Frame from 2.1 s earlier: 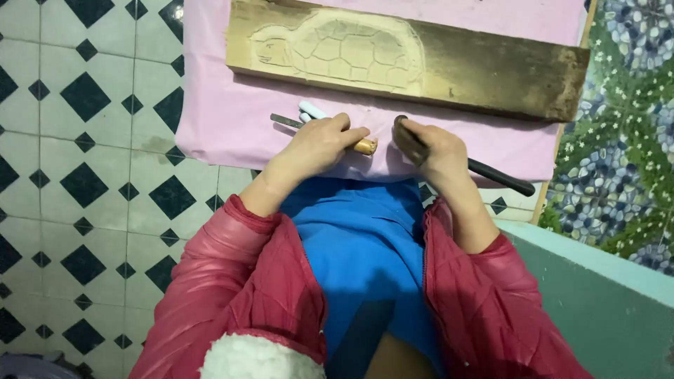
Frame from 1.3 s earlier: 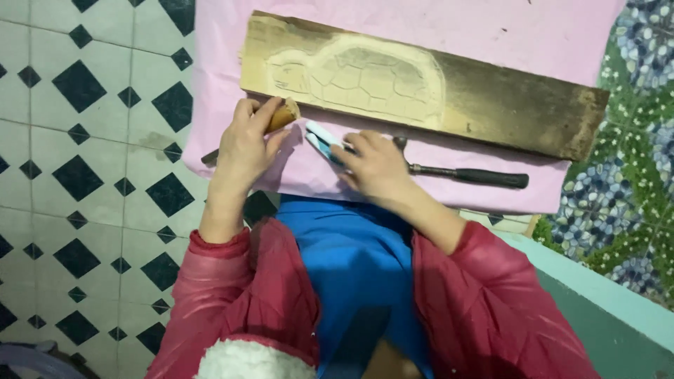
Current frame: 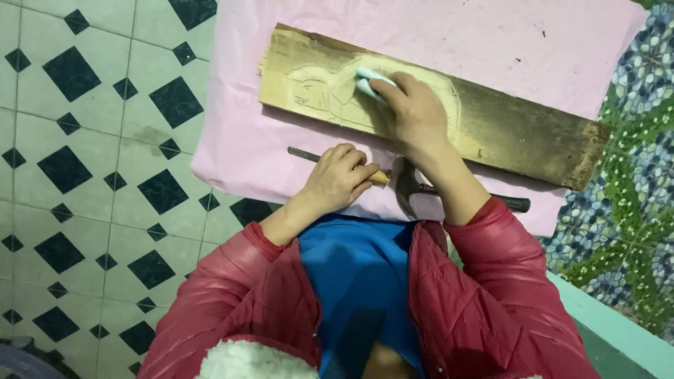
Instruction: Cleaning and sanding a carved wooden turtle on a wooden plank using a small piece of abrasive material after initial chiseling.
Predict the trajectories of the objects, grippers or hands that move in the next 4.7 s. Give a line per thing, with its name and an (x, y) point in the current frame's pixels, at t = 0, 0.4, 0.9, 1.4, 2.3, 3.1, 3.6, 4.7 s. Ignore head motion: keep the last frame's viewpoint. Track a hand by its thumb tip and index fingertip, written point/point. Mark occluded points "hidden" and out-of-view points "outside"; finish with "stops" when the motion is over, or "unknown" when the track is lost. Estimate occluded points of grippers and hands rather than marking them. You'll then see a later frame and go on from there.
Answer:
folded blue and white sandpaper: (380, 87) (358, 131) (379, 93) (349, 97) (426, 111) (402, 139) (406, 102) (370, 121)
left hand: (375, 181)/(374, 168) (373, 183)/(367, 181) (375, 179)/(371, 172) (376, 175)/(372, 171) (375, 182)/(372, 171) (391, 118)/(384, 122) (349, 84)/(336, 68) (276, 49)/(271, 36)
right hand: (376, 100)/(365, 80) (357, 142)/(344, 136) (376, 108)/(371, 92) (339, 101)/(349, 97) (439, 103)/(428, 96) (402, 161)/(405, 155) (404, 122)/(396, 95) (350, 123)/(343, 112)

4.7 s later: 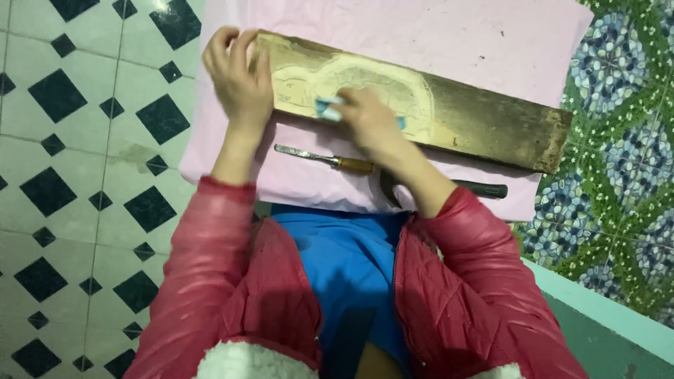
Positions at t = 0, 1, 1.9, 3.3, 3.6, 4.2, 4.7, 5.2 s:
folded blue and white sandpaper: (353, 114) (366, 129) (382, 136) (413, 136) (428, 144) (386, 136) (383, 125) (390, 122)
left hand: (261, 46)/(255, 35) (352, 165)/(332, 132) (353, 163)/(336, 137) (353, 162)/(336, 140) (352, 162)/(337, 140) (349, 162)/(336, 145) stops
right hand: (334, 114)/(327, 104) (355, 134)/(352, 123) (371, 137)/(362, 131) (397, 141)/(394, 138) (415, 149)/(412, 144) (368, 139)/(367, 138) (357, 140)/(365, 136) (357, 146)/(369, 141)

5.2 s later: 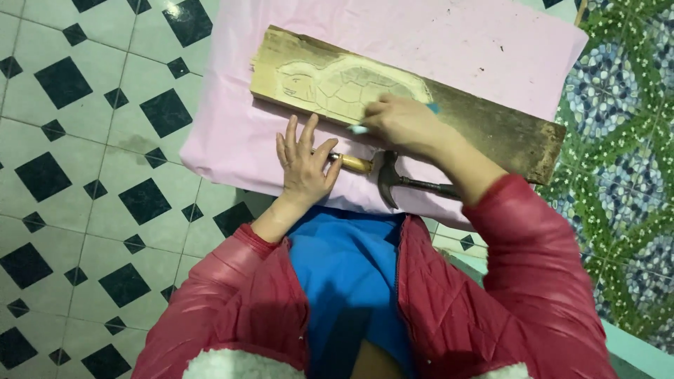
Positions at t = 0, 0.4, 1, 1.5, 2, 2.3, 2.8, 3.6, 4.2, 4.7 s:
folded blue and white sandpaper: (390, 120) (377, 117) (377, 82) (394, 84) (404, 113) (412, 117) (427, 108) (421, 99) (398, 84) (414, 145)
left hand: (344, 158)/(335, 143) (342, 158)/(332, 135) (342, 158)/(335, 139) (343, 159)/(335, 140) (347, 161)/(333, 131) (350, 163)/(331, 125) (348, 161)/(333, 130) (348, 160)/(337, 139) stops
right hand: (356, 142)/(368, 138) (363, 131)/(361, 112) (359, 82)/(356, 79) (385, 85)/(383, 84) (395, 117)/(391, 111) (407, 127)/(404, 118) (424, 118)/(424, 109) (417, 107)/(417, 99) (391, 87)/(390, 86) (410, 146)/(405, 140)

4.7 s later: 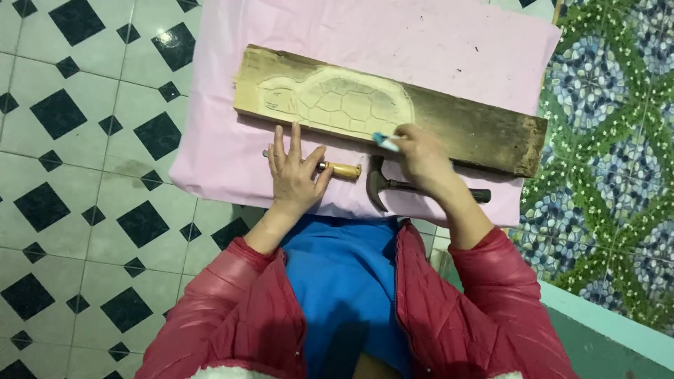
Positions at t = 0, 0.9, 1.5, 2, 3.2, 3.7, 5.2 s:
folded blue and white sandpaper: (398, 148) (377, 137) (360, 137) (334, 130) (350, 132) (348, 125) (424, 137)
left hand: (333, 168)/(324, 148) (334, 169)/(324, 149) (334, 168)/(323, 150) (326, 172)/(320, 154) (309, 165)/(302, 154) (309, 167)/(298, 155) (316, 167)/(307, 153)
right hand: (394, 150)/(389, 144) (363, 143)/(362, 136) (347, 139)/(342, 133) (318, 139)/(315, 129) (327, 143)/(337, 137) (324, 138)/(334, 137) (405, 148)/(410, 141)

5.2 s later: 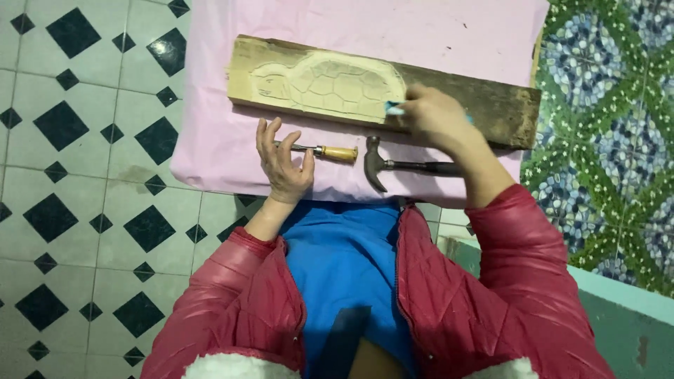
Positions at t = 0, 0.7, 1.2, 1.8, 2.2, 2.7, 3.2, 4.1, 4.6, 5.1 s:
folded blue and white sandpaper: (416, 113) (409, 134) (397, 134) (406, 136) (398, 136) (384, 130) (395, 102) (382, 91) (362, 101) (371, 94)
right hand: (398, 125)/(402, 118) (400, 134)/(392, 130) (383, 133)/(378, 130) (397, 130)/(389, 131) (390, 129)/(382, 130) (375, 128)/(372, 123) (387, 103)/(381, 99) (367, 94)/(367, 89) (350, 102)/(349, 99) (357, 100)/(358, 94)

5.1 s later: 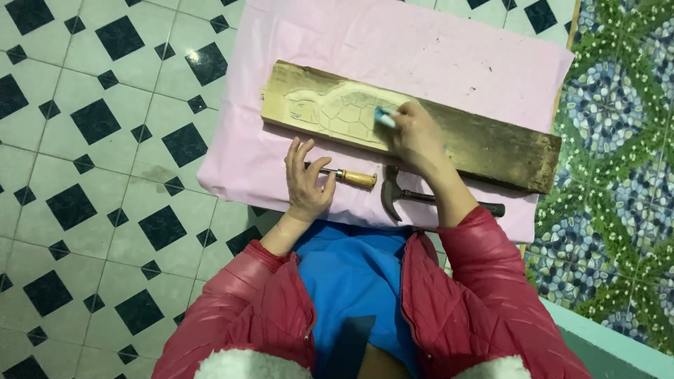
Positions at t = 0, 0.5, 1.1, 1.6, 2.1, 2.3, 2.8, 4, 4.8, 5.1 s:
folded blue and white sandpaper: (398, 125) (367, 134) (359, 114) (340, 121) (346, 108) (388, 103) (406, 107) (355, 150) (335, 140) (327, 125)
left hand: (333, 171)/(329, 161) (333, 170)/(329, 162) (333, 172)/(330, 163) (334, 171)/(330, 162) (334, 170)/(330, 163) (333, 171)/(331, 163) (335, 171)/(332, 163) (341, 151)/(336, 125) (353, 153)/(347, 126) (332, 137)/(332, 130)
right hand: (384, 130)/(386, 125) (354, 143)/(356, 133) (341, 122)/(346, 115) (323, 130)/(327, 122) (326, 115)/(333, 110) (373, 105)/(377, 104) (398, 116)/(395, 111) (349, 180)/(367, 136) (338, 210)/(335, 161) (337, 200)/(334, 165)

